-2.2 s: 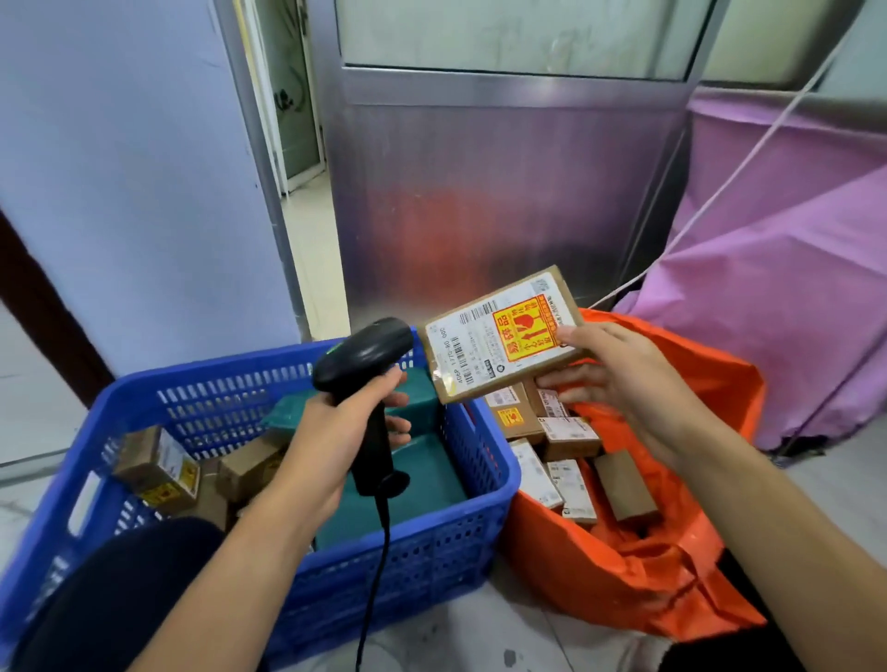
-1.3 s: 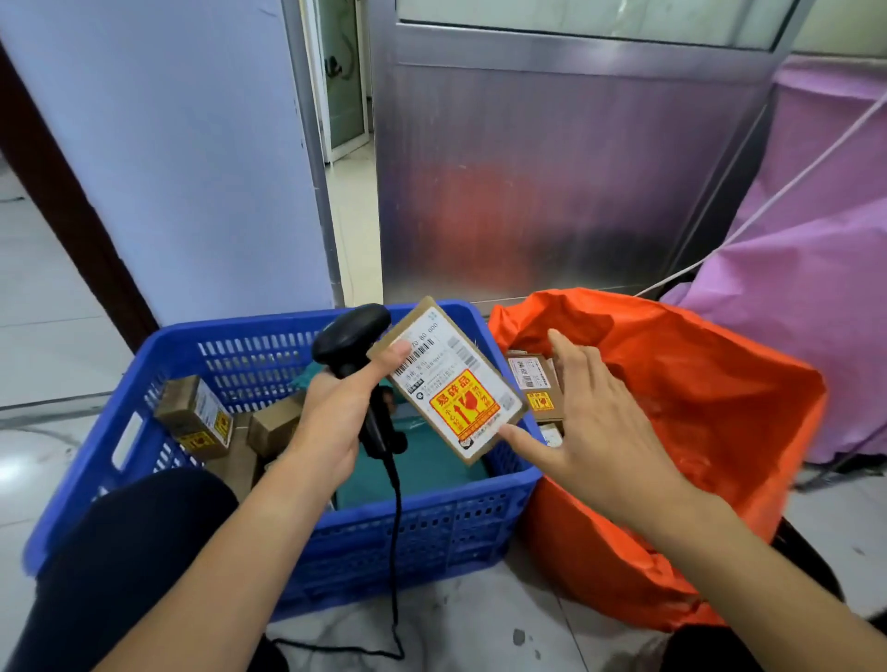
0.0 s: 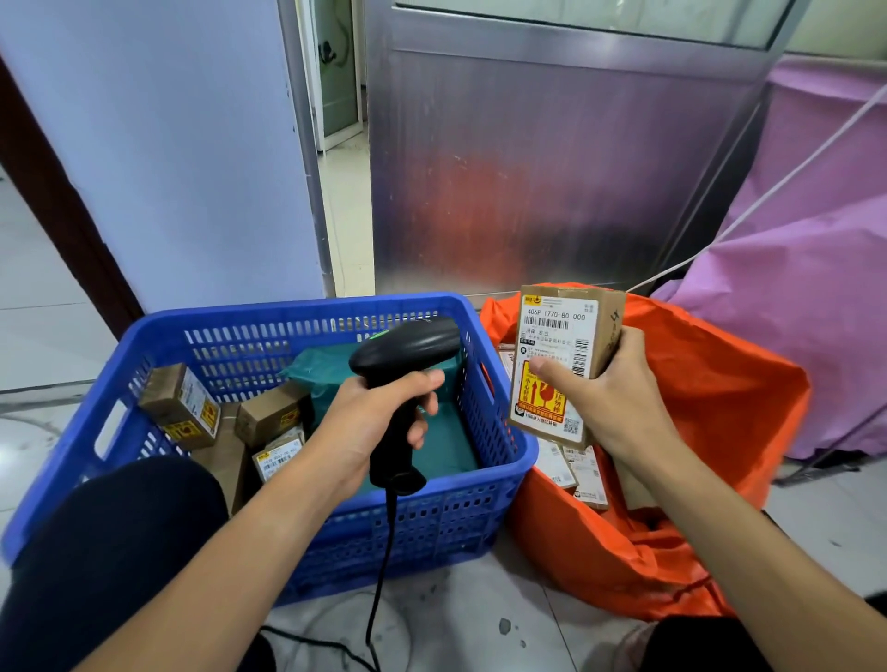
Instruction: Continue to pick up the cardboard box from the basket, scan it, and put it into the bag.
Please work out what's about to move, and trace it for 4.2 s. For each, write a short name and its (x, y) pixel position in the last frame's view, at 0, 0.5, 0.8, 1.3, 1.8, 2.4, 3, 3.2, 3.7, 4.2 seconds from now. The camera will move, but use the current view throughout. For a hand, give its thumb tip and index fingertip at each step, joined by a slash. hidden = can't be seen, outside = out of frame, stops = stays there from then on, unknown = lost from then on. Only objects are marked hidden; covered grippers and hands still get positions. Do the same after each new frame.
black handheld barcode scanner: (401, 391) (406, 398) (407, 398) (408, 400) (411, 394) (536, 385) (546, 371) (551, 377) stops
cardboard box with white label and fragile sticker: (565, 363) (559, 369) (557, 370) (559, 368) (606, 346) (663, 375) (636, 445) (607, 459) (575, 457) (582, 465)
small brown cardboard box: (636, 490) (636, 490) (636, 490) (636, 490) (636, 490) (636, 490) (636, 490) (636, 490) (636, 490) (634, 468)
left hand: (442, 378)/(435, 389) (449, 389)/(447, 393) (454, 392)/(448, 398) (454, 392)/(451, 393) (453, 392)/(445, 400) (556, 376)/(557, 388) (561, 357)/(552, 389) (568, 367)/(549, 393) stops
right hand: (534, 361)/(588, 334) (525, 366)/(583, 337) (523, 368)/(580, 339) (524, 366)/(583, 339) (592, 330)/(597, 323) (672, 362)/(652, 370) (639, 444)/(635, 453) (617, 463)/(610, 467) (569, 464)/(585, 477) (645, 462)/(682, 465)

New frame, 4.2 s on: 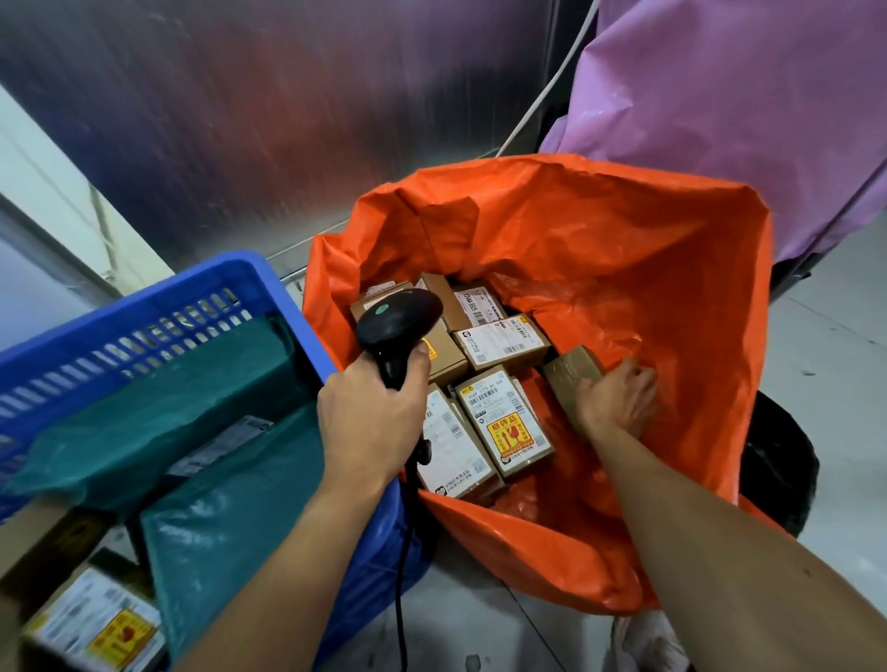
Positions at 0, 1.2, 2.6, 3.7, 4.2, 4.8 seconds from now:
black handheld barcode scanner: (398, 353) (361, 344) (218, 354) outside outside outside
small brown cardboard box: (577, 384) (456, 271) (487, 309) stops
left hand: (418, 337)/(399, 393) (381, 324)/(383, 353) (240, 299)/(262, 365) outside outside outside
right hand: (585, 383)/(629, 367) (461, 309)/(488, 259) (414, 263)/(437, 292) (58, 458)/(88, 456) outside/(1, 599) outside

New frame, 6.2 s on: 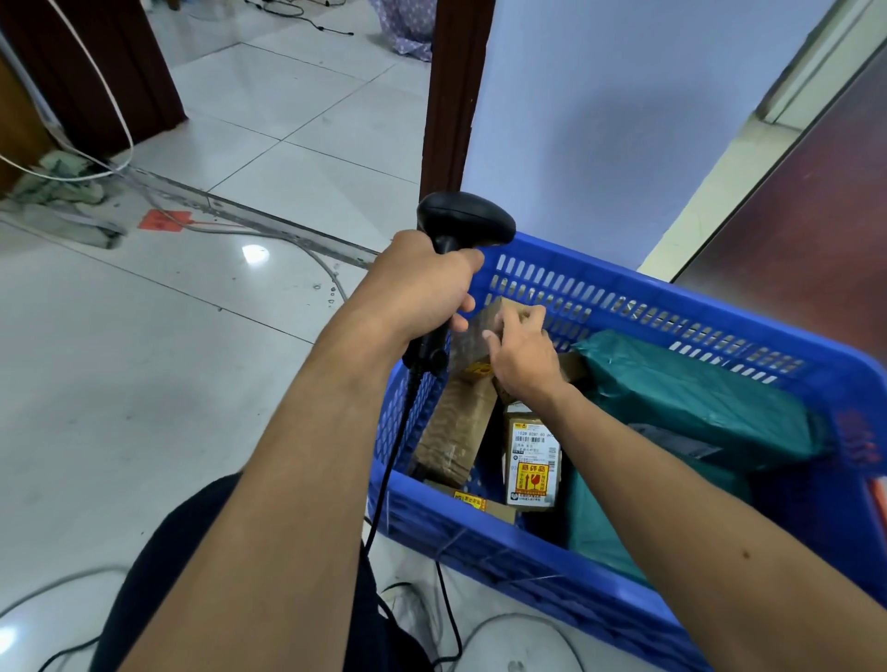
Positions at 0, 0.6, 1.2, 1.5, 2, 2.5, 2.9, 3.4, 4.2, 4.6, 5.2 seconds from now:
black handheld barcode scanner: (449, 263) (493, 253) (686, 358) (778, 452) (871, 600) outside outside outside outside outside outside
cardboard box with two fragile stickers: (491, 337) (515, 360) (875, 423) outside outside outside outside outside outside outside outside
left hand: (472, 247)/(471, 264) (523, 240)/(520, 248) (743, 350)/(719, 355) (848, 447)/(832, 470) outside outside outside outside outside outside outside
right hand: (486, 333)/(498, 331) (533, 371)/(570, 316) outside outside outside outside outside outside outside outside outside

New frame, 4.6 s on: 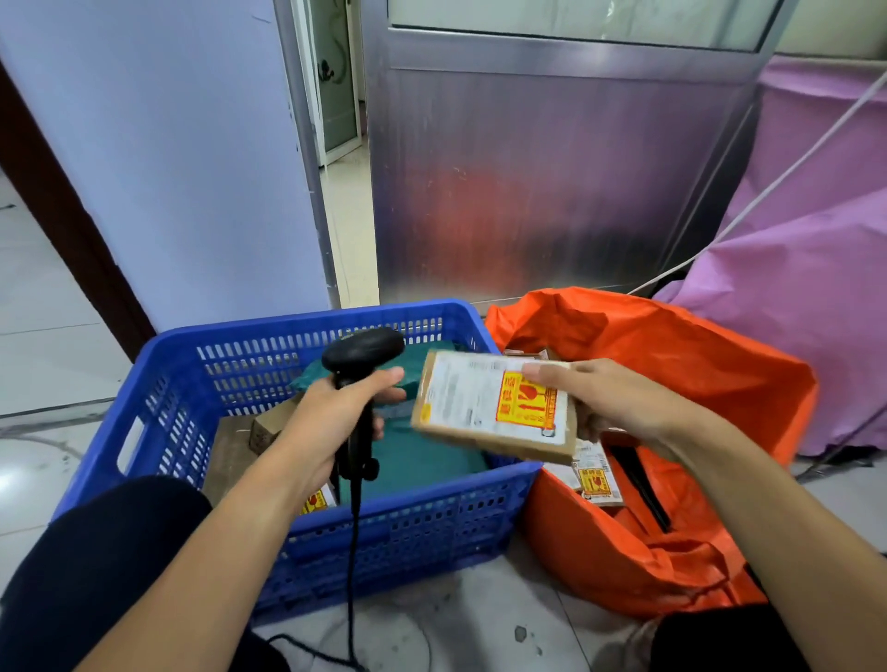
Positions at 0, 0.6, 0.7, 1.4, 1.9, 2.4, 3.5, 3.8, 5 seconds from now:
black handheld barcode scanner: (359, 392) (395, 393) (394, 388) (404, 404) (403, 404) (417, 405) (498, 409) (496, 407) (339, 342)
cardboard box with two fragile stickers: (496, 405) (493, 372) (516, 357) (539, 344) (538, 345) (599, 350) (601, 440) (593, 450) (589, 457)
left hand: (401, 371)/(398, 380) (429, 376)/(424, 379) (427, 373)/(429, 373) (445, 394)/(437, 399) (445, 391)/(440, 389) (459, 393)/(449, 405) (539, 409)/(521, 416) (529, 404)/(519, 415) (357, 317)/(360, 323)
right hand: (520, 369)/(522, 407) (480, 393)/(497, 365) (496, 380)/(531, 354) (517, 365)/(558, 337) (516, 366)/(557, 338) (577, 364)/(616, 348) (624, 455)/(625, 453) (625, 476)/(614, 467) (506, 322)/(517, 293)

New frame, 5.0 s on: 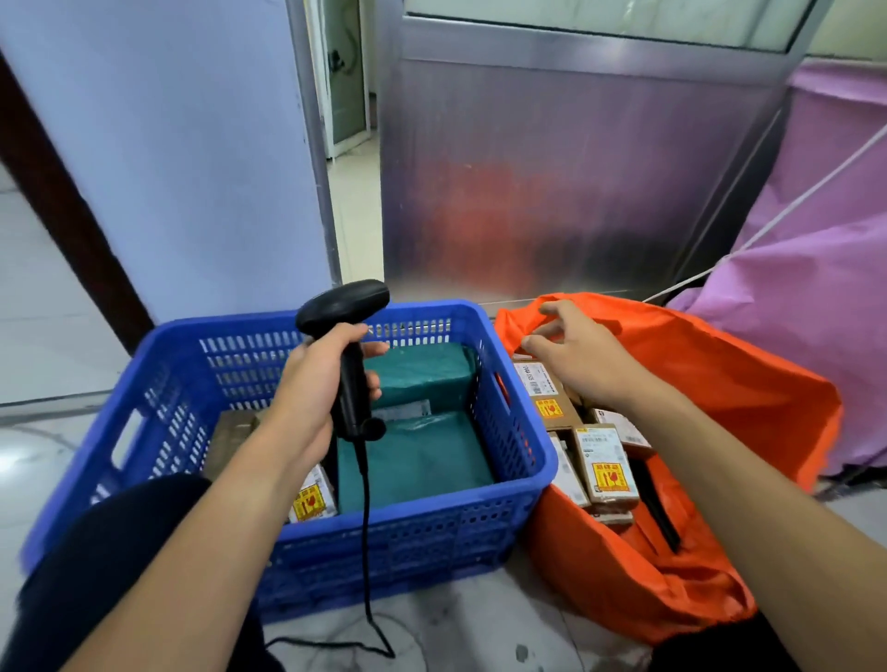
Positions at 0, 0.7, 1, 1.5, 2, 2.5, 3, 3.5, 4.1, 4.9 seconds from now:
black handheld barcode scanner: (345, 349) (127, 373) (99, 358) (103, 333) (110, 312) (166, 297) (296, 391) (374, 402) (396, 421) (379, 403)
cardboard box with handwriting and fragile stickers: (286, 423) (286, 423) (286, 423) (272, 425) (251, 403) (322, 320) (451, 340) (493, 349) (463, 376) (467, 352)
left hand: (365, 323)/(368, 329) (153, 348)/(160, 353) (132, 339)/(135, 346) (134, 313)/(140, 327) (138, 294)/(138, 303) (198, 279)/(191, 286) (336, 367)/(337, 379) (402, 353)/(409, 385) (435, 373)/(447, 388) (418, 360)/(418, 368)
right hand: (523, 332)/(536, 301) (341, 351)/(346, 345) (300, 408)/(307, 401) (289, 430)/(268, 402) (266, 407)/(258, 376) (323, 313)/(355, 295) (484, 340)/(500, 319) (510, 399)/(538, 333) (520, 447)/(478, 371) (525, 372)/(527, 358)

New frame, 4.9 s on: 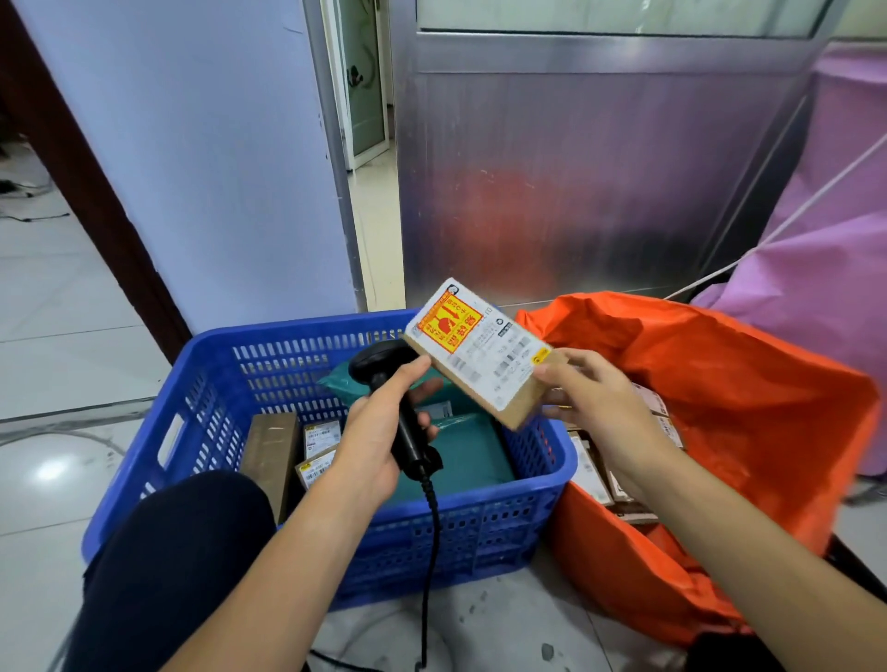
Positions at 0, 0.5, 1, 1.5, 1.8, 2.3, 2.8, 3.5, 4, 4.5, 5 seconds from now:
black handheld barcode scanner: (398, 402) (433, 411) (442, 414) (442, 406) (441, 409) (445, 412) (443, 415) (442, 416) (434, 383) (439, 347) (438, 337)
cardboard box with handwriting and fragile stickers: (481, 352) (527, 403) (526, 380) (544, 361) (572, 357) (563, 359) (565, 360) (562, 363) (618, 395) (625, 410) (576, 384)
left hand: (433, 360)/(434, 368) (479, 389)/(471, 412) (483, 391)/(480, 405) (472, 397)/(472, 393) (464, 404)/(473, 406) (477, 404)/(472, 418) (477, 403)/(471, 414) (478, 406)/(470, 417) (468, 370)/(461, 381) (466, 337)/(465, 350) (463, 324)/(463, 336)
right hand: (537, 369)/(539, 356) (563, 343)/(549, 351) (511, 382)/(513, 361) (523, 371)/(540, 351) (546, 367)/(587, 352) (537, 368)/(578, 353) (541, 368)/(580, 353) (536, 373)/(576, 357) (609, 381)/(611, 394) (632, 393)/(638, 413) (597, 392)/(593, 404)

